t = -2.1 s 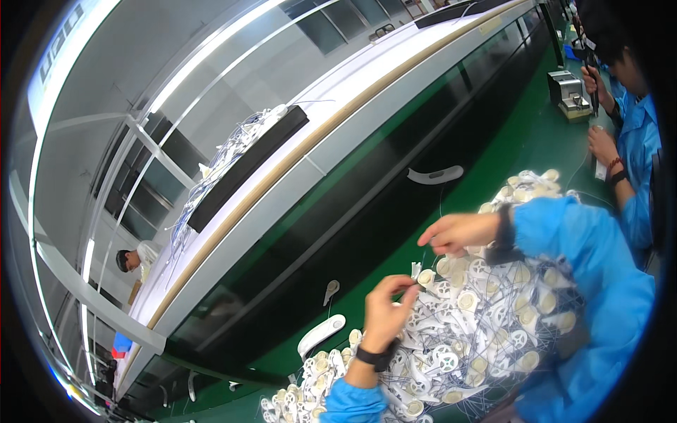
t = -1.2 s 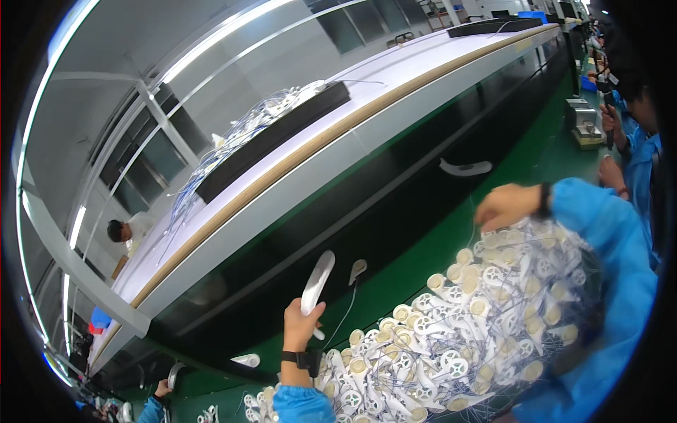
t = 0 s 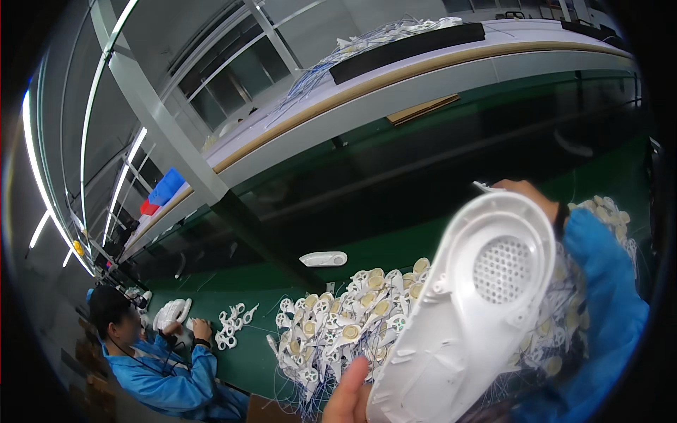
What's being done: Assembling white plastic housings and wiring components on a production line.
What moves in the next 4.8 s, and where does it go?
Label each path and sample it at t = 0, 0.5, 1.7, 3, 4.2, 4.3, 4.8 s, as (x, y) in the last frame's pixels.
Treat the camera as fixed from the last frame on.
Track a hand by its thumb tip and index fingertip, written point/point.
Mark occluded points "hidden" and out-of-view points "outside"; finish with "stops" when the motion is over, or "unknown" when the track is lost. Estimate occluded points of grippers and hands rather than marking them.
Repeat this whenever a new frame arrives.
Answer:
white curved plastic housing: (469, 315) (422, 229) (511, 249) (547, 236) (552, 255) (554, 254) (564, 251)
white wired speaker insert: (487, 188) (574, 207) (529, 225) (527, 230) hidden hidden hidden
left hand: outside/(350, 361) (396, 313)/(383, 263) (483, 288)/(467, 266) (479, 286)/(469, 272) (470, 284)/(457, 262) (468, 281)/(454, 258) (470, 280)/(454, 264)
right hand: (503, 205)/(495, 193) (540, 240)/(538, 217) (516, 240)/(511, 224) (514, 241)/(503, 218) (466, 259)/(482, 250) (463, 257)/(478, 248) (441, 245)/(466, 245)

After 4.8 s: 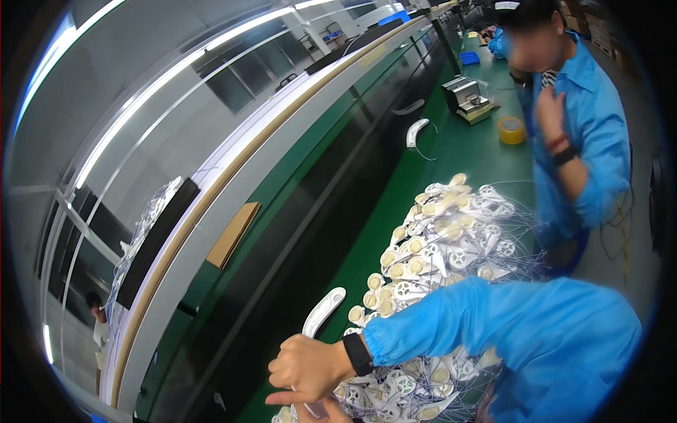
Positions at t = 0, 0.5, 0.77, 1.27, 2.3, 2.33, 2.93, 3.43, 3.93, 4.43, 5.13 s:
white curved plastic housing: (311, 407) (335, 374) (296, 331) (352, 230) (387, 179) stops
white curved plastic housing: (323, 310) (323, 310) (323, 310) (323, 310) (347, 387) (349, 386) (315, 382) (291, 392) (289, 392) (285, 399) (285, 404)
white wired speaker insert: hidden hidden hidden hidden hidden hidden (388, 267) (334, 223) (301, 361) (286, 375) (287, 375)
left hand: (330, 395)/(309, 392) (329, 396)/(292, 385) outside/(239, 414) outside/(249, 415) (328, 392)/(326, 377) (340, 390)/(335, 376) (338, 389)/(329, 375) (307, 394)/(303, 385) (323, 390)/(305, 382) stops
right hand: (273, 399)/(298, 381) (289, 387)/(294, 380) (277, 301)/(292, 309) (362, 209)/(367, 204) (355, 351)/(329, 358) (357, 354)/(328, 363) (388, 270)/(386, 255) (338, 221)/(322, 211) (312, 358)/(289, 349) (296, 376)/(283, 363) (296, 372)/(283, 362)

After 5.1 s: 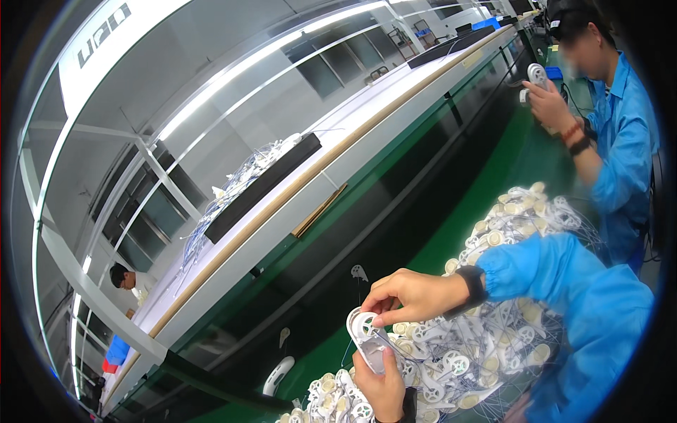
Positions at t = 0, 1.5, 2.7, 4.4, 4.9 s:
white curved plastic housing: (370, 344) (384, 343) (434, 213) (496, 135) (496, 135)
white curved plastic housing: (277, 374) (277, 374) hidden (371, 260) (328, 310)
white wired speaker insert: (366, 326) (382, 321) hidden hidden hidden
white wired speaker insert: (359, 273) (359, 273) (359, 273) (454, 170) (446, 207)
left hand: (387, 350)/(374, 341) (400, 358)/(384, 349) (388, 291)/(380, 289) (361, 287)/(360, 288) (310, 338)/(335, 327)
right hand: (378, 324)/(366, 313) (376, 335)/(376, 324) (344, 243)/(370, 253) (460, 200)/(461, 198) (415, 246)/(423, 243)

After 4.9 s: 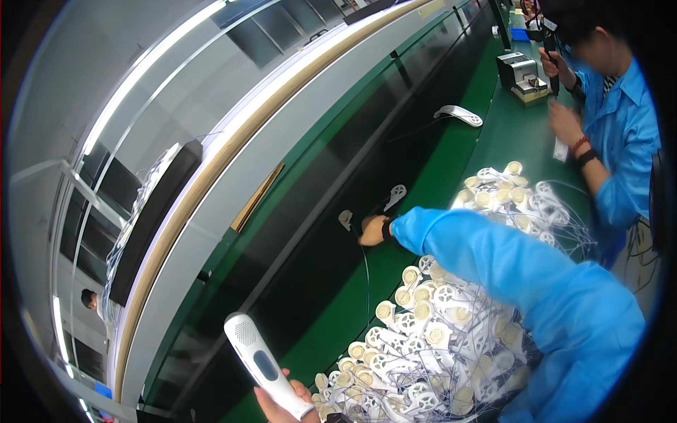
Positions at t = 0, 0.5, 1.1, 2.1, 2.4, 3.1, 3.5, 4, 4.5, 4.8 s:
white curved plastic housing: (264, 366) (245, 412) (237, 406) (247, 415) (263, 416) (272, 411) (306, 401) (335, 389) (340, 391) (341, 390)
white wired speaker insert: (397, 195) (394, 196) (437, 232) hidden hidden hidden hidden hidden hidden hidden
white wired speaker insert: (345, 219) (350, 221) (454, 285) hidden hidden hidden hidden hidden hidden hidden
white wired speaker insert: hidden hidden hidden hidden (448, 265) (422, 287) (381, 401) (340, 389) (343, 380) (343, 384)
left hand: (257, 391)/(281, 373) outside/(262, 422) outside/(264, 422) outside/(266, 415) outside/(278, 415) (307, 419)/(290, 406) (334, 416)/(314, 400) (349, 405)/(334, 395) (355, 399)/(339, 398) (356, 402)/(341, 401)
right hand: (362, 240)/(372, 233) (376, 247)/(380, 240) (443, 180)/(449, 184) (483, 249)/(477, 244) (466, 262)/(443, 261) (441, 302)/(437, 284) (390, 412)/(370, 394) (349, 393)/(324, 379) (351, 385)/(328, 371) (348, 389)/(322, 362)

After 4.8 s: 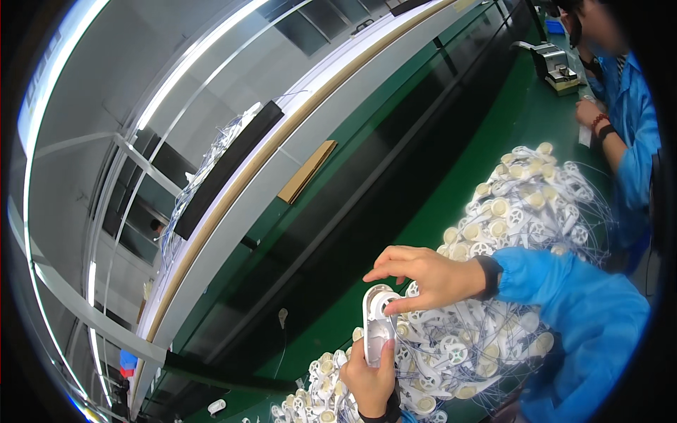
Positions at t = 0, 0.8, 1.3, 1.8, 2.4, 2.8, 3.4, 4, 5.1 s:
white curved plastic housing: (379, 328) (418, 324) (412, 330) (414, 336) (416, 333) (420, 331) (422, 329) (420, 330) (409, 333)
white wired speaker insert: (385, 306) (393, 307) (396, 324) (401, 327) (401, 330) (403, 330) (401, 328) (394, 330) (388, 329)
right hand: (389, 310)/(370, 283) (393, 319)/(379, 304) (392, 338)/(380, 318) (393, 347)/(388, 324) (396, 350)/(384, 325) (394, 346)/(386, 323) (398, 343)/(382, 327) (393, 346)/(376, 327) (391, 339)/(384, 326)

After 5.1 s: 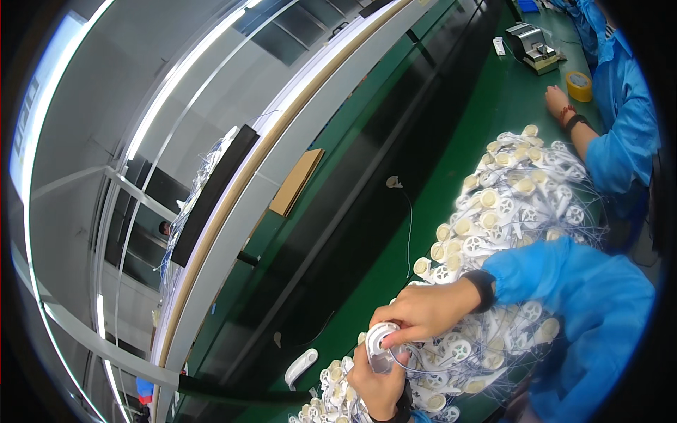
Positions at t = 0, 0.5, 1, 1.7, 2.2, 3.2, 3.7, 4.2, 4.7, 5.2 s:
white curved plastic housing: (382, 351) (369, 253) (411, 183) stops
white curved plastic housing: (300, 367) (300, 367) (300, 367) (300, 367) (300, 367) (361, 295) (337, 341) (296, 364) (290, 369) (288, 372)
white wired speaker insert: (394, 182) (394, 182) (394, 182) (440, 156) hidden hidden hidden hidden hidden hidden
white wired speaker insert: (277, 339) (277, 339) (277, 339) (277, 339) (277, 339) (277, 339) (277, 339) (351, 233) (356, 220) hidden
left hand: (402, 346)/(377, 339) (302, 386)/(301, 366) (321, 372)/(322, 361) (316, 378)/(319, 367) (322, 373)/(325, 364) (324, 377)/(326, 369) (364, 355)/(349, 345) (327, 369)/(320, 361) (318, 373)/(317, 366) (314, 378)/(316, 368)
right hand: (387, 346)/(380, 334) (376, 222)/(387, 230) (427, 222)/(427, 214) (435, 121)/(444, 130) (553, 113)/(555, 115) (393, 268)/(376, 262) (349, 331)/(322, 345) (409, 218)/(404, 204) (383, 203)/(383, 199) (450, 297)/(439, 299)

